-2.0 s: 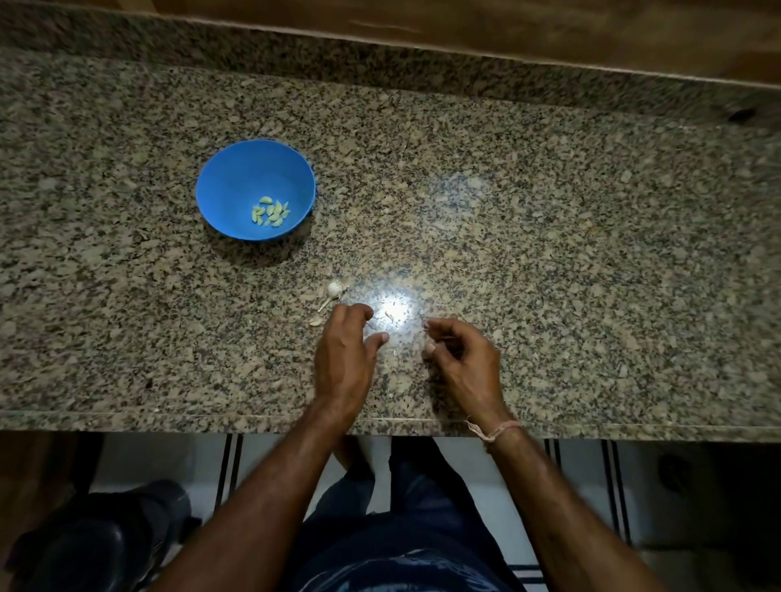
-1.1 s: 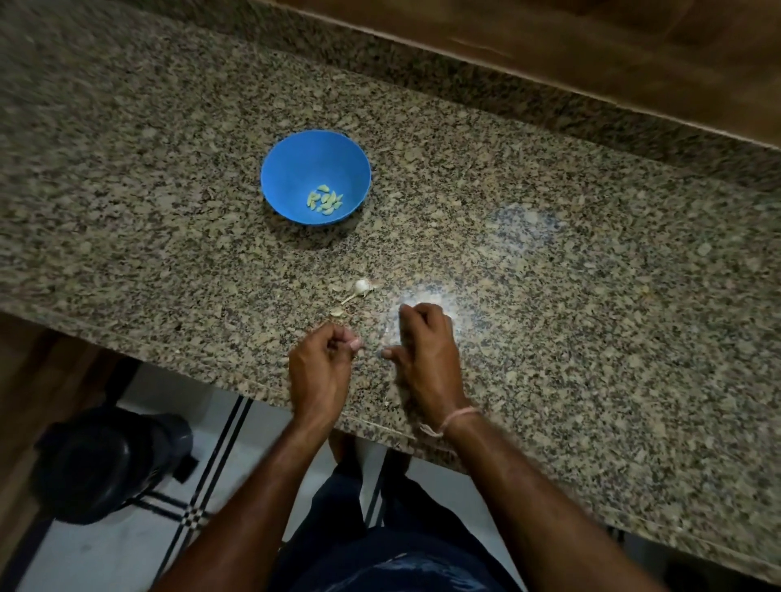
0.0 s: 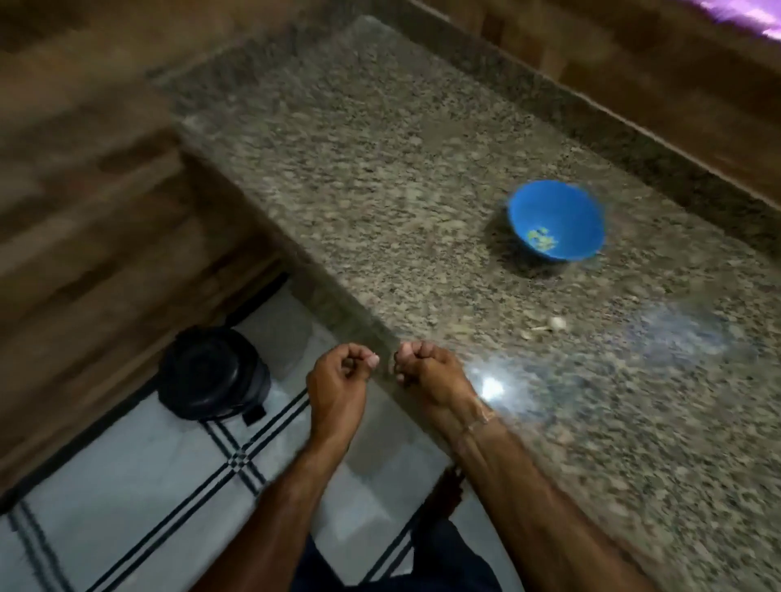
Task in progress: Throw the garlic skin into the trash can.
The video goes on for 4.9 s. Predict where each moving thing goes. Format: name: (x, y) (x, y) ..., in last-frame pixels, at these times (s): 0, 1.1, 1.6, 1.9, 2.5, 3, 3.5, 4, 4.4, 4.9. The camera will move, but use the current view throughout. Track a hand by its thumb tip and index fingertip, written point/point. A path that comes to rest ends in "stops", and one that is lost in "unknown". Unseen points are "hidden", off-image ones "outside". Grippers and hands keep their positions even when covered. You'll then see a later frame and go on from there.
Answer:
garlic clove: (527, 334) (527, 334) (527, 334) (527, 334) (527, 334) (527, 334) (527, 334) (545, 286) (561, 246) hidden
left hand: (372, 357)/(374, 360) (148, 403)/(144, 405) (197, 369)/(200, 368) (187, 352)/(204, 358) (118, 327)/(135, 322) (239, 357)/(240, 326) (525, 368)/(519, 344) (529, 338)/(529, 335) (563, 244)/(558, 241) (578, 330)/(581, 316)
right hand: (396, 358)/(398, 361) (171, 388)/(164, 384) unknown

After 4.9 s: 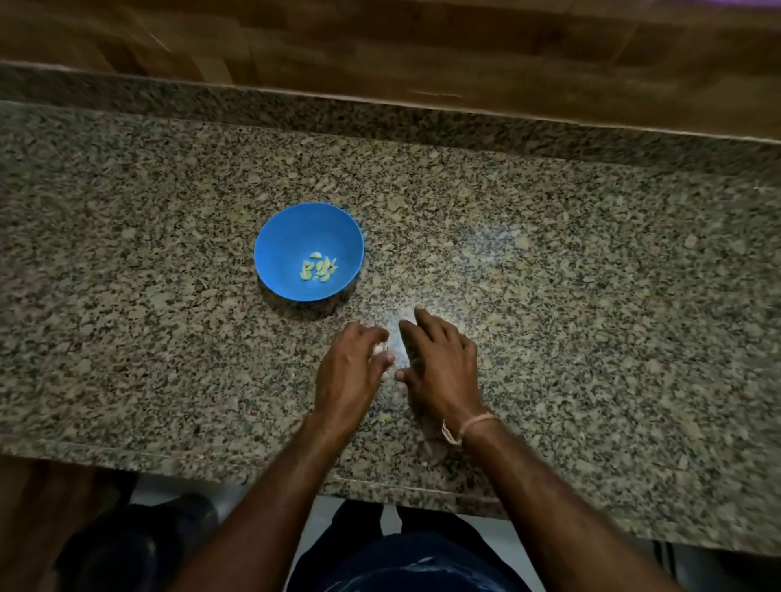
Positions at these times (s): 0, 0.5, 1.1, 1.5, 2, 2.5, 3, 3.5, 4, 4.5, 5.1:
garlic bulb with stem: (379, 350) (398, 338) (413, 333) (416, 329) (419, 337) (411, 346) (390, 356) (391, 366) (395, 357) (386, 338) (389, 337)
left hand: (389, 351)/(386, 332) (396, 343)/(400, 322) (412, 340)/(407, 323) (419, 337)/(414, 315) (425, 347)/(416, 325) (417, 355)/(409, 339) (393, 361)/(390, 347) (391, 371)/(388, 357) (397, 360)/(396, 355) (386, 345)/(386, 318) (403, 394)/(400, 386)
right hand: (398, 367)/(404, 314) (414, 349)/(410, 332) (423, 343)/(420, 328) (428, 341)/(426, 325) (429, 339)/(426, 333) (422, 350)/(419, 344) (399, 360)/(402, 355) (399, 369)/(398, 365) (406, 353)/(404, 356) (432, 384)/(431, 381) (431, 391)/(429, 397)

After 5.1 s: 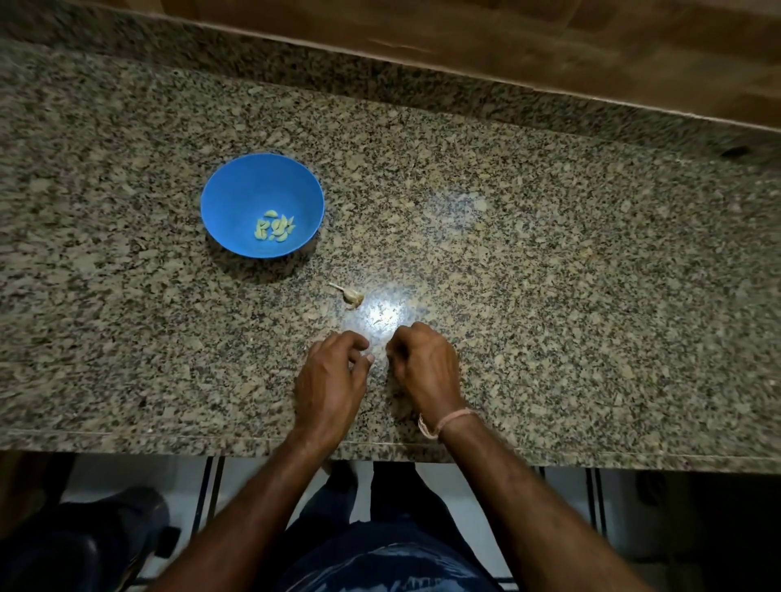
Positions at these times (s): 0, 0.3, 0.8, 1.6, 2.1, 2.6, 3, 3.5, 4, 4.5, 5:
left hand: (369, 352)/(366, 345) (378, 347)/(380, 345) (379, 343)/(382, 340) (380, 340)/(385, 345) (387, 339)/(383, 337) (379, 339)/(379, 333) (383, 343)/(384, 339) (381, 345)/(384, 344) (379, 337)/(383, 342) (376, 340)/(379, 339) (392, 339)/(388, 330)
right hand: (396, 348)/(394, 355) (387, 349)/(388, 345) (391, 343)/(389, 336) (393, 344)/(385, 335) (390, 334)/(393, 346) (392, 340)/(394, 338) (398, 339)/(395, 338) (399, 340)/(396, 340) (388, 338)/(388, 331) (397, 332)/(397, 324) (394, 323)/(401, 325)

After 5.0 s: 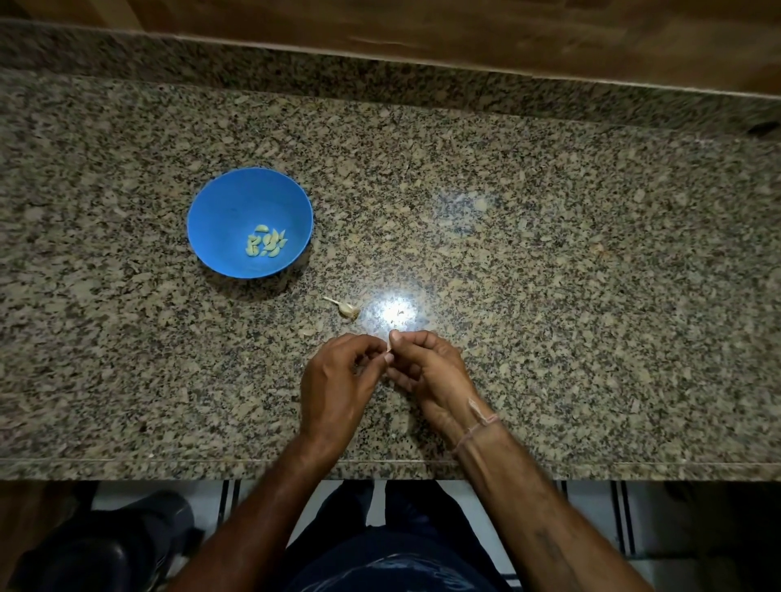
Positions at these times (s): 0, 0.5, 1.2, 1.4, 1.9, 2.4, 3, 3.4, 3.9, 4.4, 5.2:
garlic clove: (388, 348) (386, 344) (383, 364) (384, 361) (381, 365) (383, 367) (393, 339) (391, 338) (398, 340) (392, 344) (393, 345)
left hand: (388, 355)/(384, 346) (378, 349)/(378, 344) (377, 362)/(375, 369) (380, 362)/(378, 367) (379, 371)/(379, 373) (372, 366)/(374, 371) (389, 341)/(387, 334) (386, 345)/(387, 337) (392, 345)/(395, 346) (385, 341)/(386, 332) (387, 352)/(386, 343)
right hand: (389, 339)/(397, 340) (391, 343)/(391, 343) (389, 359)/(393, 367) (393, 353)/(396, 359) (391, 357)/(394, 361) (390, 360)/(390, 371) (396, 346)/(392, 339) (395, 349)/(395, 336) (399, 351)/(396, 338) (403, 348)/(401, 342) (400, 339)/(402, 341)

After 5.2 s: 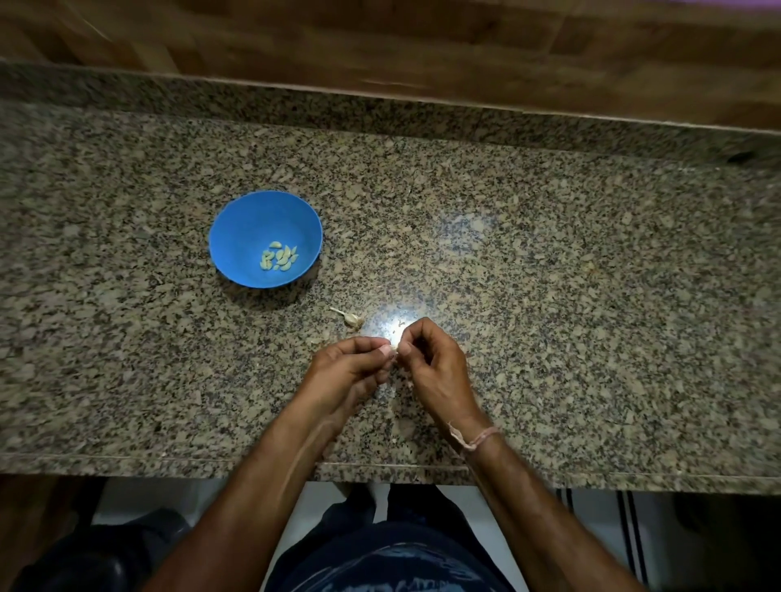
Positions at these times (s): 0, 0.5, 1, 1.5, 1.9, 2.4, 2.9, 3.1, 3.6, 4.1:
garlic clove: (394, 352) (387, 352) (387, 343) (373, 346) (371, 356) (329, 348) stops
left hand: (389, 356)/(388, 348) (383, 356)/(382, 352) (382, 353)/(377, 343) (375, 355)/(374, 349) (366, 356)/(371, 345) (330, 357)/(326, 357) (401, 335)/(399, 319) (397, 336)/(401, 338) (348, 376)/(346, 374) (355, 382)/(353, 381)
right hand: (401, 345)/(403, 347) (397, 346)/(395, 349) (401, 345)/(400, 348) (398, 350)/(395, 345) (393, 343)/(394, 347) (396, 358)/(390, 349) (432, 366)/(431, 349) (431, 366)/(433, 346) (399, 355)/(390, 342) (379, 363)/(374, 360)

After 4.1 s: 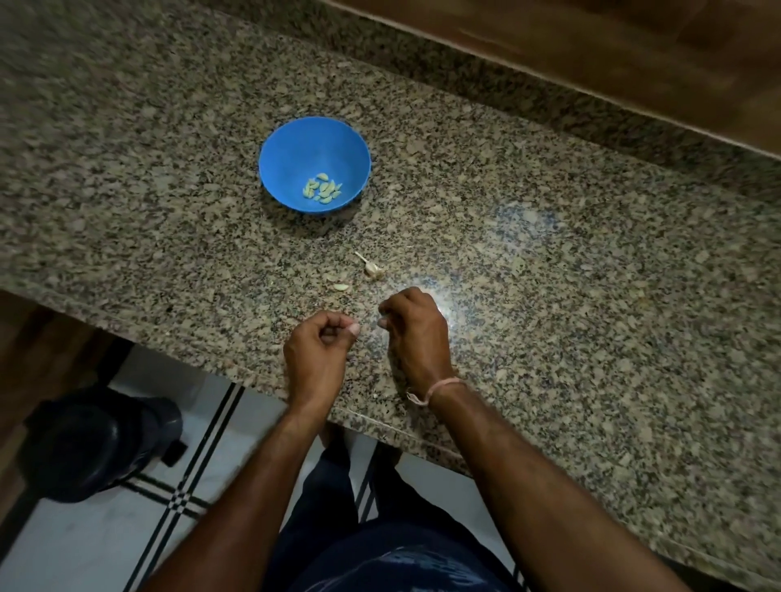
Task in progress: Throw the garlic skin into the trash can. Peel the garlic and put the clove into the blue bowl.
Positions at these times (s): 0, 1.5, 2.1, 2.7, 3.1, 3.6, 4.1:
left hand: (355, 327)/(353, 325) outside (22, 489)/(16, 492) (37, 453)/(49, 446) outside outside (238, 374)/(237, 337)
right hand: (384, 318)/(381, 313) outside (42, 470)/(31, 470) (43, 438)/(36, 452) outside outside (267, 374)/(281, 347)

